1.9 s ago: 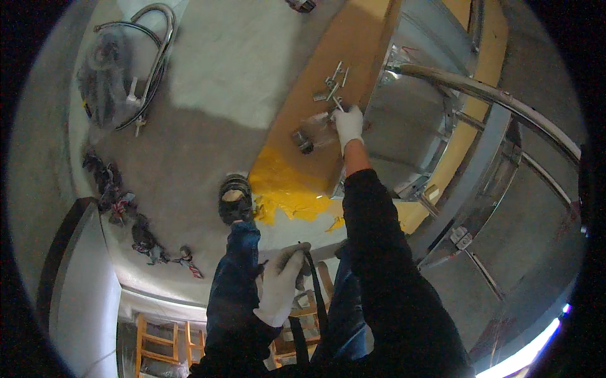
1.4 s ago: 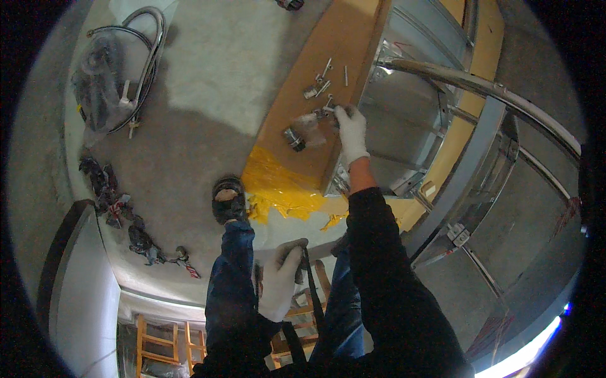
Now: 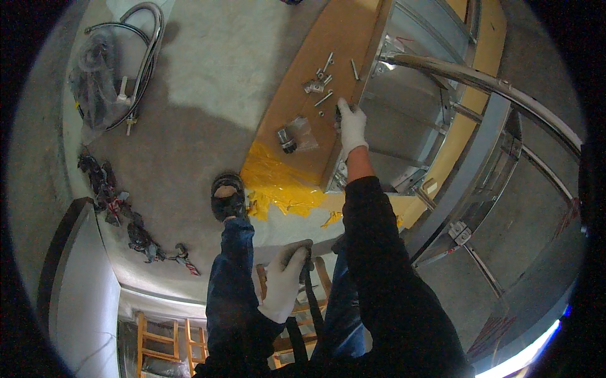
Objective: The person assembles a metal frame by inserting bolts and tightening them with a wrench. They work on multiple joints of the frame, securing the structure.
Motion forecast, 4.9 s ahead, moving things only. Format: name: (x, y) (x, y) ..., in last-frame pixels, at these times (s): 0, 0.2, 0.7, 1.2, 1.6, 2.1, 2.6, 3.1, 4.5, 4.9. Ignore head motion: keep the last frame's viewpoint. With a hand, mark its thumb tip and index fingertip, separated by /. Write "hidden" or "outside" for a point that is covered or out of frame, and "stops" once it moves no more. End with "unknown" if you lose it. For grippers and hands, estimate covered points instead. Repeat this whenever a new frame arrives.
long bolt with curved washer: hidden hidden hidden hidden hidden (274, 294) hidden hidden (471, 333) (465, 333)
left hand: (302, 252)/(309, 247) (302, 252)/(308, 246) (302, 253)/(308, 248) (302, 256)/(308, 253) (301, 255)/(308, 250) (254, 283)/(273, 272) outside (455, 375)/(460, 365) (507, 286)/(515, 274) (499, 254)/(504, 247)
right hand: (339, 101)/(339, 104) (336, 98)/(342, 95) (327, 98)/(332, 92) (319, 96)/(327, 88) (324, 93)/(330, 91) (283, 272)/(284, 262) outside outside (480, 328)/(477, 322) (474, 330)/(467, 325)

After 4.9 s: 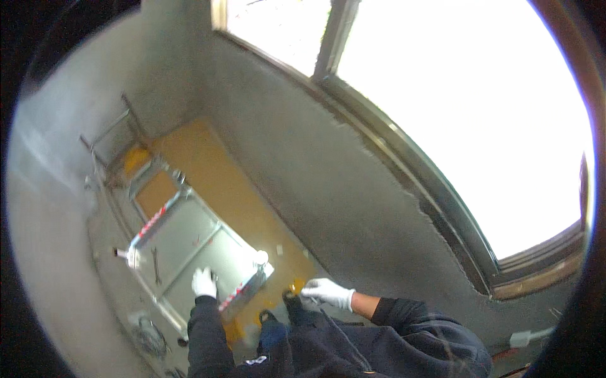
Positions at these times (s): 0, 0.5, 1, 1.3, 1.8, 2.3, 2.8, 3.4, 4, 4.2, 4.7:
long bolt with curved washer: (313, 300) (314, 286) (314, 270) (314, 259) (301, 267) (301, 256) (303, 252) (311, 252) (311, 261) (315, 259) (319, 259)
left hand: (211, 276)/(210, 271) (214, 271)/(211, 269) (211, 271)/(208, 268) (226, 272)/(227, 271) (290, 273)/(292, 265) (291, 258)/(292, 251) (297, 262)/(299, 254) (306, 269)/(309, 260) (309, 273)/(314, 265) (316, 274)/(322, 265) (313, 271)/(318, 261)
right hand: (302, 292)/(303, 295) (298, 297)/(299, 299) (297, 289)/(298, 287) (312, 267)/(307, 256) (316, 269)/(311, 258) (315, 263)/(312, 254) (308, 262)/(309, 250) (312, 255)/(310, 237) (515, 239)/(525, 195) (565, 284)/(582, 242) unknown

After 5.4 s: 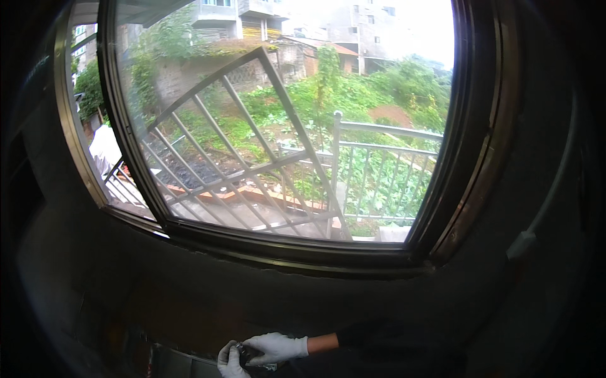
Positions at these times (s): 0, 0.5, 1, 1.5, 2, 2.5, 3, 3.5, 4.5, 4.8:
long bolt with curved washer: (242, 350) (247, 343) (247, 346) (263, 376) outside outside (259, 373) (253, 376) stops
left hand: (244, 358)/(241, 349) (250, 353)/(246, 343) (252, 350)/(247, 341) (252, 373)/(248, 365) outside outside outside outside stops
right hand: (251, 362)/(243, 346) (251, 354)/(242, 338) (255, 352)/(248, 345) (271, 377)/(266, 373) outside/(263, 375) outside (264, 373)/(267, 373) (260, 375)/(260, 375) stops

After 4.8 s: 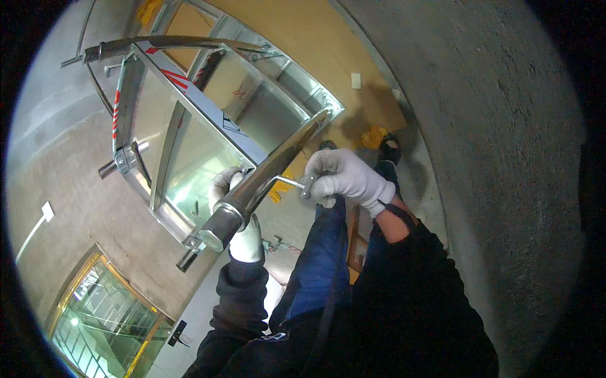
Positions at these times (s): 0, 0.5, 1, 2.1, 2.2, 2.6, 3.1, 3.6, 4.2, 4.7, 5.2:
long bolt with curved washer: (294, 183) (275, 171) (277, 175) hidden hidden hidden hidden hidden hidden hidden hidden
left hand: (237, 182)/(230, 173) (234, 187)/(226, 174) (243, 182)/(237, 173) (265, 200)/(259, 192) (264, 198)/(259, 191) (260, 192)/(257, 187) (256, 188)/(257, 181) (251, 186)/(255, 180) (253, 189)/(253, 182) (259, 187)/(256, 182) (235, 195)/(237, 186)
right hand: (314, 191)/(306, 181) (282, 178)/(279, 156) (289, 184)/(290, 173) (340, 172)/(344, 162) (341, 170)/(346, 160) (348, 163)/(350, 158) (329, 173)/(341, 162) (312, 170)/(317, 164) (317, 166)/(320, 158) (325, 171)/(335, 152) (323, 159)/(329, 154)

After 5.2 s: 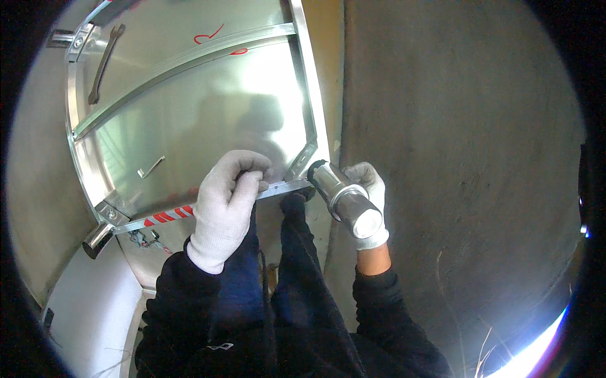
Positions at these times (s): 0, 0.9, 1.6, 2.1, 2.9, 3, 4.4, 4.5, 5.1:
left hand: (254, 174)/(261, 165) (280, 187)/(291, 167) (301, 175)/(296, 162) (305, 182)/(298, 164) (290, 180)/(295, 157) (286, 178)/(293, 156) (296, 184)/(297, 160) (297, 185)/(297, 160) (292, 181)/(293, 158)
right hand: (337, 178)/(342, 176) (331, 191)/(338, 188) (336, 190)/(343, 187) (336, 191)/(342, 188) (331, 188)/(337, 186) (331, 188)/(336, 188) (333, 185)/(340, 183) (332, 189)/(338, 185) (328, 190)/(333, 178)

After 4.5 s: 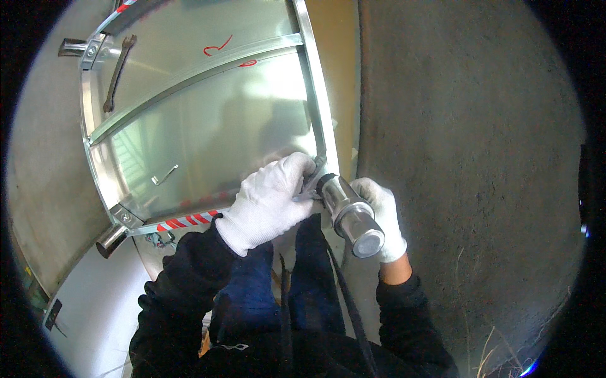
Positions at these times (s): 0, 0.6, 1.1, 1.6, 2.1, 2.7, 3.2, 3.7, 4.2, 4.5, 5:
left hand: (307, 198)/(308, 172) (303, 193)/(304, 170) (300, 197)/(298, 174) (293, 200)/(291, 170) (287, 205)/(281, 169) (300, 195)/(298, 172) (300, 199)/(294, 190) (307, 203)/(299, 199) (305, 197)/(298, 194) stops
right hand: (343, 201)/(349, 197) (339, 202)/(344, 191) (338, 203)/(340, 193) (323, 198)/(326, 187) (321, 196)/(319, 191) (340, 194)/(334, 162) (343, 147)/(325, 137) (343, 155)/(332, 149) (365, 132)/(337, 134) (355, 137)/(335, 138) (349, 135)/(336, 135)

